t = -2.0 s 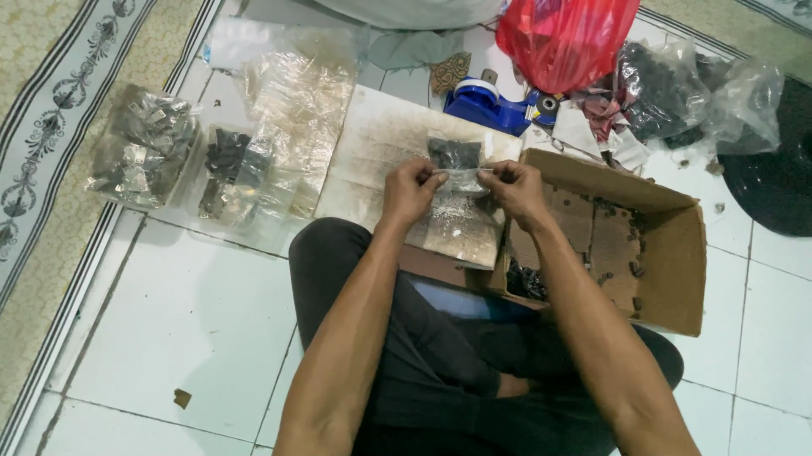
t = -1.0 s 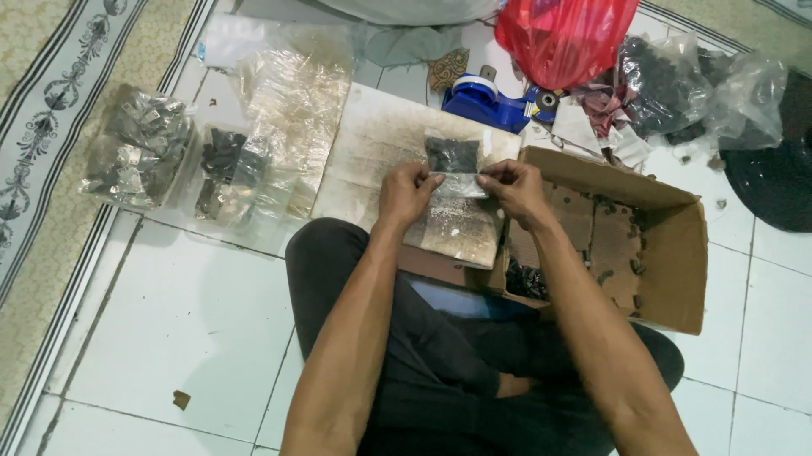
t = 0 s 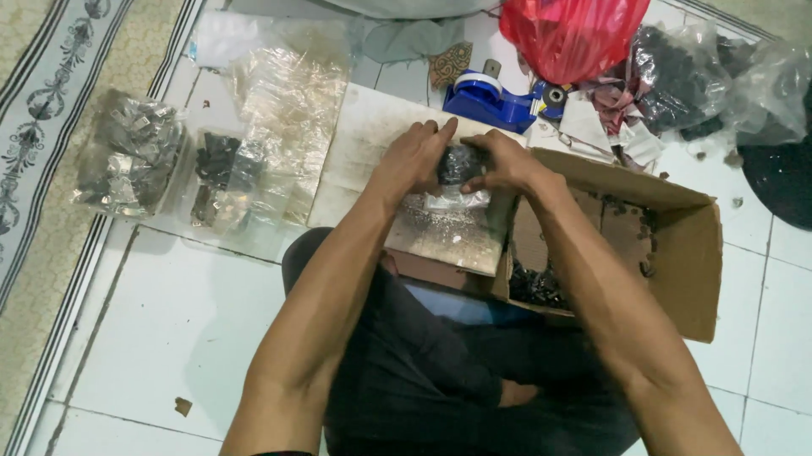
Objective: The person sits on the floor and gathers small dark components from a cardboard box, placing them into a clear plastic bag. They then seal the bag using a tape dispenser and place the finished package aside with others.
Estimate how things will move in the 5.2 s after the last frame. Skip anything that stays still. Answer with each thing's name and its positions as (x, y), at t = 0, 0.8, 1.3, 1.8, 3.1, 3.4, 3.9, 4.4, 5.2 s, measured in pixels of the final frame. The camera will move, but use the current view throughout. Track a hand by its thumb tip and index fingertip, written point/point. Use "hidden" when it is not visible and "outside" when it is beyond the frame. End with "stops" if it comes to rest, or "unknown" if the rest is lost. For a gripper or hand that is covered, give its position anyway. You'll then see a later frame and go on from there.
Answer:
clear plastic bag of dark components: (459, 171) (455, 193) (459, 189) (452, 186) (453, 209) stops
strip of clear tape: hidden hidden hidden hidden hidden (538, 90) (535, 106) (544, 119) (499, 169)
left hand: (432, 197)/(454, 128) (437, 224)/(439, 187) (450, 209)/(455, 162) (459, 206)/(462, 165) (533, 123)/(514, 78) (547, 130)/(532, 81) (552, 137)/(530, 103) (537, 135)/(536, 101) (507, 160)/(497, 160)
right hand: (464, 194)/(464, 141) (477, 229)/(461, 184) (453, 190)/(467, 156) (449, 193)/(468, 156) (518, 101)/(524, 70) (544, 100)/(553, 63) (534, 115)/(541, 85) (557, 124)/(574, 74) (517, 193)/(503, 167)

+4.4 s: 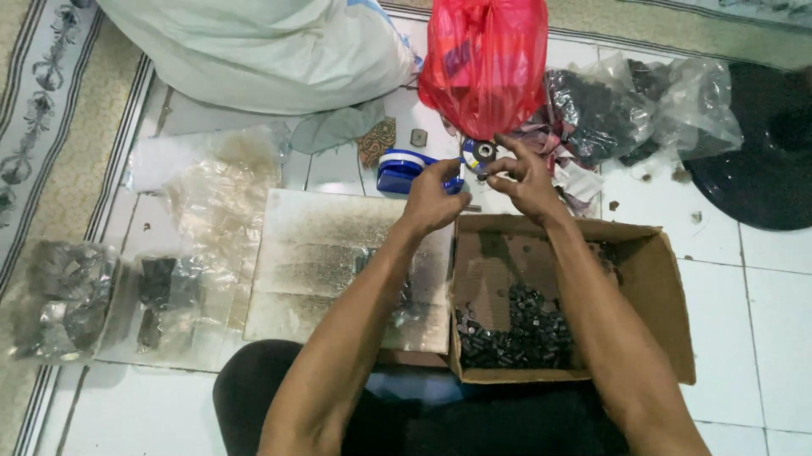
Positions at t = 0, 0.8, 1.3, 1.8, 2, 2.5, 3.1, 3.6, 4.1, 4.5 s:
clear plastic bag of dark components: (396, 281) (396, 281) (396, 281) (392, 283) (388, 291) (406, 302) (398, 282) stops
strip of clear tape: (475, 181) (413, 258) (393, 246) (394, 248) hidden hidden hidden hidden hidden hidden
left hand: (469, 200)/(463, 165) (413, 252)/(408, 250) (359, 243)/(346, 222) (372, 245)/(370, 246) (384, 274)/(368, 251) (380, 286)/(388, 291) (387, 299)/(379, 290) (385, 289)/(382, 283) (382, 290)/(377, 285) (381, 292)/(375, 288)
right hand: (488, 185)/(494, 135) (436, 279)/(421, 251) (426, 240)/(431, 240) (411, 251)/(426, 225) (407, 266)/(422, 239) (430, 292)/(434, 279) (433, 289)/(451, 258) (430, 287)/(449, 261) (423, 283)/(449, 254) (404, 275)/(437, 247)

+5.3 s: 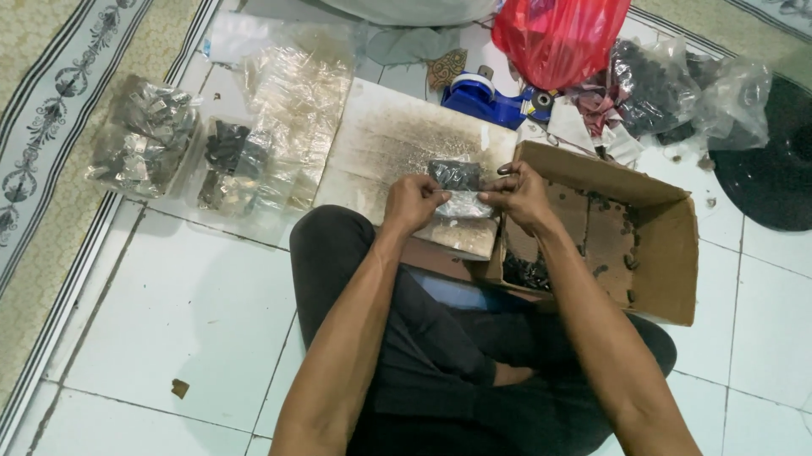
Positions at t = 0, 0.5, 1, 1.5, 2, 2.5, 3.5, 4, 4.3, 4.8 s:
left hand: (445, 193)/(440, 190) (445, 190)/(441, 190) (448, 195)/(441, 193) (448, 197)/(442, 195) (458, 207)/(440, 197) (455, 204)/(439, 191) (453, 204)/(443, 160) (452, 199)/(430, 135) (455, 199)/(458, 172) (445, 196)/(450, 183)
right hand: (479, 198)/(501, 172) (484, 189)/(504, 170) (473, 202)/(482, 194) (469, 196)/(469, 189) (464, 194)/(465, 183) (470, 183)/(469, 175) (454, 172)/(458, 142) (457, 195)/(463, 140) (460, 210)/(467, 169) (471, 193)/(470, 183)

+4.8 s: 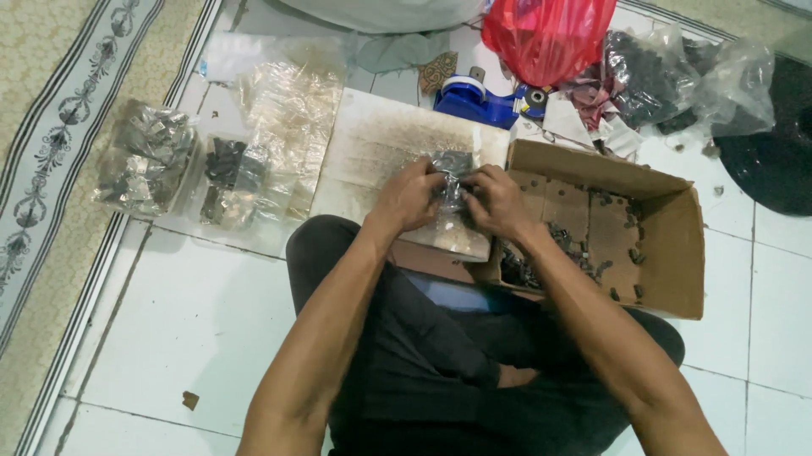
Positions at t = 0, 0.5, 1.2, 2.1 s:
clear plastic bag of dark components: (452, 181) (442, 174) (310, 157) (234, 206)
left hand: (438, 200)/(443, 186) (442, 201)/(412, 160) (302, 161)/(292, 151) (236, 223)/(195, 229)
right hand: (466, 194)/(464, 185) (446, 177)/(478, 160) (313, 146)/(311, 127) (265, 200)/(254, 182)

